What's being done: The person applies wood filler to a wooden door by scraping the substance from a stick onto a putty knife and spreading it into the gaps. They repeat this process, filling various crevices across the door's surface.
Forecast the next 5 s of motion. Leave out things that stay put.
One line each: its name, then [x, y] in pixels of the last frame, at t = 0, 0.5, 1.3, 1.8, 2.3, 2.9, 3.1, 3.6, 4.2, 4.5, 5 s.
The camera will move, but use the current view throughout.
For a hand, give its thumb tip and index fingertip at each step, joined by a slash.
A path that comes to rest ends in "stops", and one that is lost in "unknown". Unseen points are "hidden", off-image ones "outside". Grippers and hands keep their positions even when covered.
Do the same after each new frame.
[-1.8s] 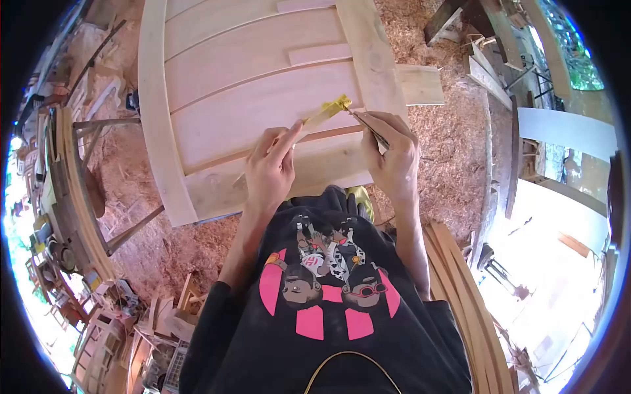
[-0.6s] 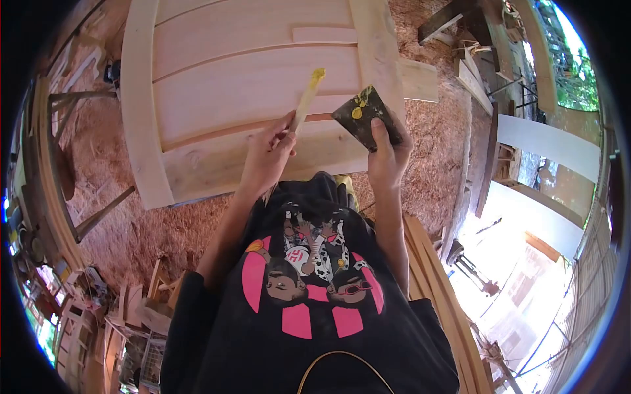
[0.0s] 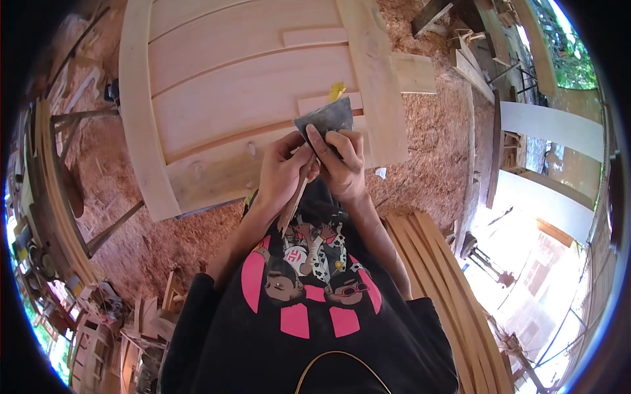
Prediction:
wooden stick with yellow filler: [307, 169] [300, 168] [237, 165] [219, 266] [196, 287] [106, 295] [103, 293] [59, 302] [78, 294] [114, 305] [288, 338]
dark metal putty knife: [326, 120] [323, 126] [335, 174] [382, 171] [233, 269] [131, 290] [118, 291] [72, 292] [104, 311] [120, 318] [256, 356]
wood filler can: hidden hidden hidden hidden [23, 231] [23, 231] [23, 231] [23, 231] [27, 221] hidden [173, 278]
left hand: [313, 142]/[321, 146] [304, 143]/[313, 144] [239, 180]/[235, 160] [218, 268]/[209, 257] [205, 293]/[195, 282] [112, 299]/[107, 295] [106, 296]/[100, 288] [66, 309]/[58, 301] unknown
right hand: [313, 162]/[308, 131] [310, 165]/[307, 130] [352, 178]/[354, 163] [390, 176]/[391, 162] [242, 272]/[239, 263] [114, 282]/[120, 282] [104, 277]/[107, 279] [72, 297]/[73, 286] [79, 298]/[79, 292] [113, 310]/[112, 298] [269, 342]/[269, 332]

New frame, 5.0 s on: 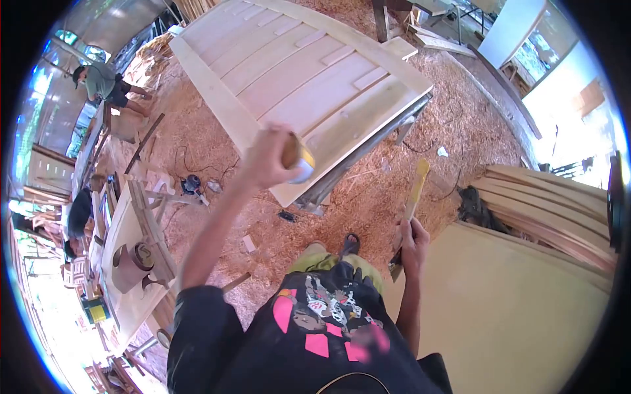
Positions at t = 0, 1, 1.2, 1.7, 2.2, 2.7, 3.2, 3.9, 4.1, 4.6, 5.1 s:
wooden stick with yellow filler: [411, 207] [393, 88] [369, 101] [372, 109] [393, 96] [411, 84] [394, 71] [385, 76] [383, 71] [387, 57] [381, 49]
dark metal putty knife: [396, 266] [431, 92] [399, 77] [397, 100] [429, 86] [441, 87] [424, 80] [431, 89] [433, 92] [393, 25] [385, 21]
wood filler can: [298, 163] [368, 105] [368, 105] [368, 105] [368, 105] [371, 105] [362, 110] [349, 114] stops
round gold can lid: [289, 152] [329, 113] [349, 127] [356, 126] [353, 121] [368, 98] [356, 103] [349, 105] stops
left hand: [293, 170]/[286, 134] [345, 113]/[327, 111] [358, 127]/[344, 126] [364, 126]/[351, 127] [363, 123]/[345, 119] [385, 107]/[369, 94] [371, 118]/[355, 103] [387, 74]/[389, 75] [387, 72]/[386, 72] [394, 60]/[392, 62] [389, 52]/[386, 54]
right hand: [399, 225]/[394, 218] [405, 83]/[406, 83] [379, 95]/[381, 96] [377, 100]/[377, 99] [404, 91]/[408, 91] [419, 86]/[417, 92] [405, 77]/[406, 87] [410, 89]/[405, 90] [422, 84]/[414, 85] [399, 30]/[394, 24] [392, 25]/[387, 19]

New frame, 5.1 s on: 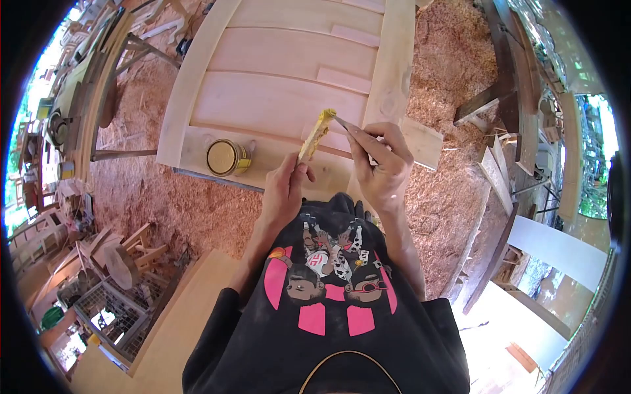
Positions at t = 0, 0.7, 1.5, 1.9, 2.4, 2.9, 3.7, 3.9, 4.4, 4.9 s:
wooden stick with yellow filler: [309, 148] [303, 159] [241, 159] [224, 169] [215, 176] [212, 177] [254, 165] [245, 148] [252, 145] [240, 159]
dark metal putty knife: [349, 128] [355, 148] [328, 141] [312, 141] [313, 143] [318, 140] [270, 141] [284, 143] [263, 155] [287, 135]
left hand: [302, 164]/[307, 159] [292, 163]/[300, 180] [236, 169]/[249, 177] [218, 179]/[234, 183] [209, 186]/[224, 190] [208, 188]/[223, 191] [252, 169]/[264, 172] [247, 165]/[258, 168] [251, 165]/[256, 165] [229, 169]/[250, 184]
right hand: [353, 142]/[352, 128] [358, 147]/[352, 136] [328, 142]/[324, 138] [317, 148]/[311, 142] [318, 146]/[313, 141] [320, 145]/[313, 140] [277, 170]/[255, 157] [293, 166]/[272, 149] [285, 165]/[266, 151] [295, 139]/[281, 124]

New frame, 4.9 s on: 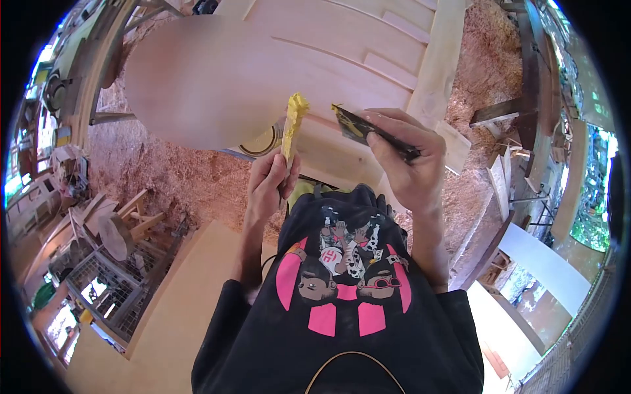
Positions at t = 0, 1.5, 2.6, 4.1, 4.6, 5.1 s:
wooden stick with yellow filler: [290, 143] [238, 146] [231, 142] [235, 141] [246, 135] [314, 141]
dark metal putty knife: [367, 131] [353, 126] [353, 125] [356, 120] [360, 117] [341, 124]
left hand: [277, 154]/[296, 173] [235, 158]/[248, 162] [227, 154]/[242, 159] [231, 152]/[245, 158] [242, 149]/[254, 156] [312, 143]/[323, 152]
right hand: [374, 138]/[361, 118] [357, 132]/[350, 123] [357, 132]/[349, 125] [361, 128]/[355, 121] [363, 122]/[358, 115] [335, 154]/[319, 135]

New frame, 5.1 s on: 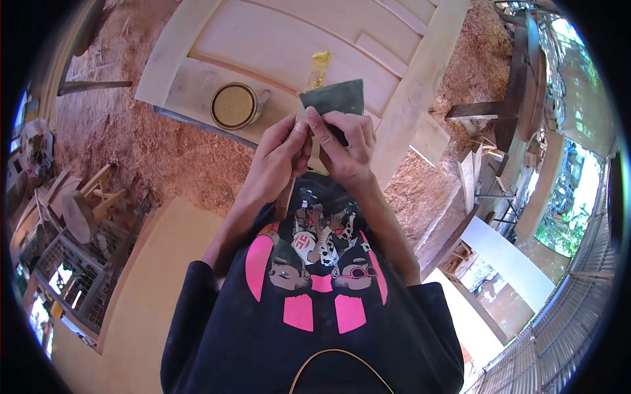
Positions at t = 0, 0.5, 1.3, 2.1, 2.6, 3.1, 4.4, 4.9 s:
wooden stick with yellow filler: [303, 118] [310, 103] [261, 93] [260, 95] [263, 92] [302, 106] [308, 232] [330, 240]
dark metal putty knife: [336, 102] [339, 104] [359, 115] [356, 111] [356, 111] [419, 153] [389, 117] [386, 112]
left hand: [301, 120]/[311, 132] [304, 120]/[308, 125] [257, 107]/[270, 103] [255, 110]/[268, 104] [258, 110]/[270, 104] [290, 119]/[300, 123] [317, 232]/[320, 226] [337, 241]/[337, 233]
right hand: [324, 134]/[311, 112] [357, 130]/[341, 105] [363, 125]/[357, 113] [358, 122]/[353, 112] [359, 121]/[353, 112] [426, 156]/[428, 139] [397, 124]/[385, 123] [393, 122]/[380, 123]

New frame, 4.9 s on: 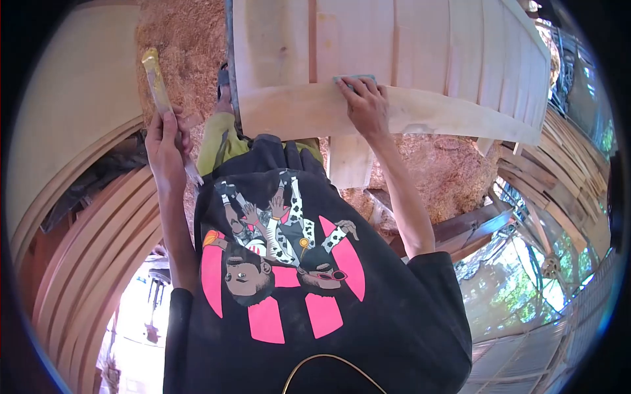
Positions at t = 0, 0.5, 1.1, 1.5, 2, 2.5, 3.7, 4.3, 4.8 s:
wooden stick with yellow filler: [164, 106] [150, 118] [151, 122] [152, 120] [154, 116] [154, 120] [161, 118] [215, 92] [200, 72]
dark metal putty knife: [357, 81] [358, 69] [345, 78] [334, 76] [344, 70] [344, 73] [345, 68] [266, 51] [286, 47]
left hand: [168, 114]/[178, 110] [154, 123]/[165, 117] [154, 125]/[166, 121] [156, 124]/[168, 119] [158, 122]/[171, 117] [157, 124]/[170, 119] [165, 124]/[178, 119] [217, 102]/[234, 113] [197, 97]/[216, 107]
right hand: [352, 95]/[340, 82] [357, 86]/[342, 79] [354, 83]/[339, 81] [346, 86]/[331, 81] [345, 89]/[328, 82] [347, 93]/[330, 88] [344, 87]/[328, 85] [250, 104]/[228, 77] [303, 81]/[273, 49]

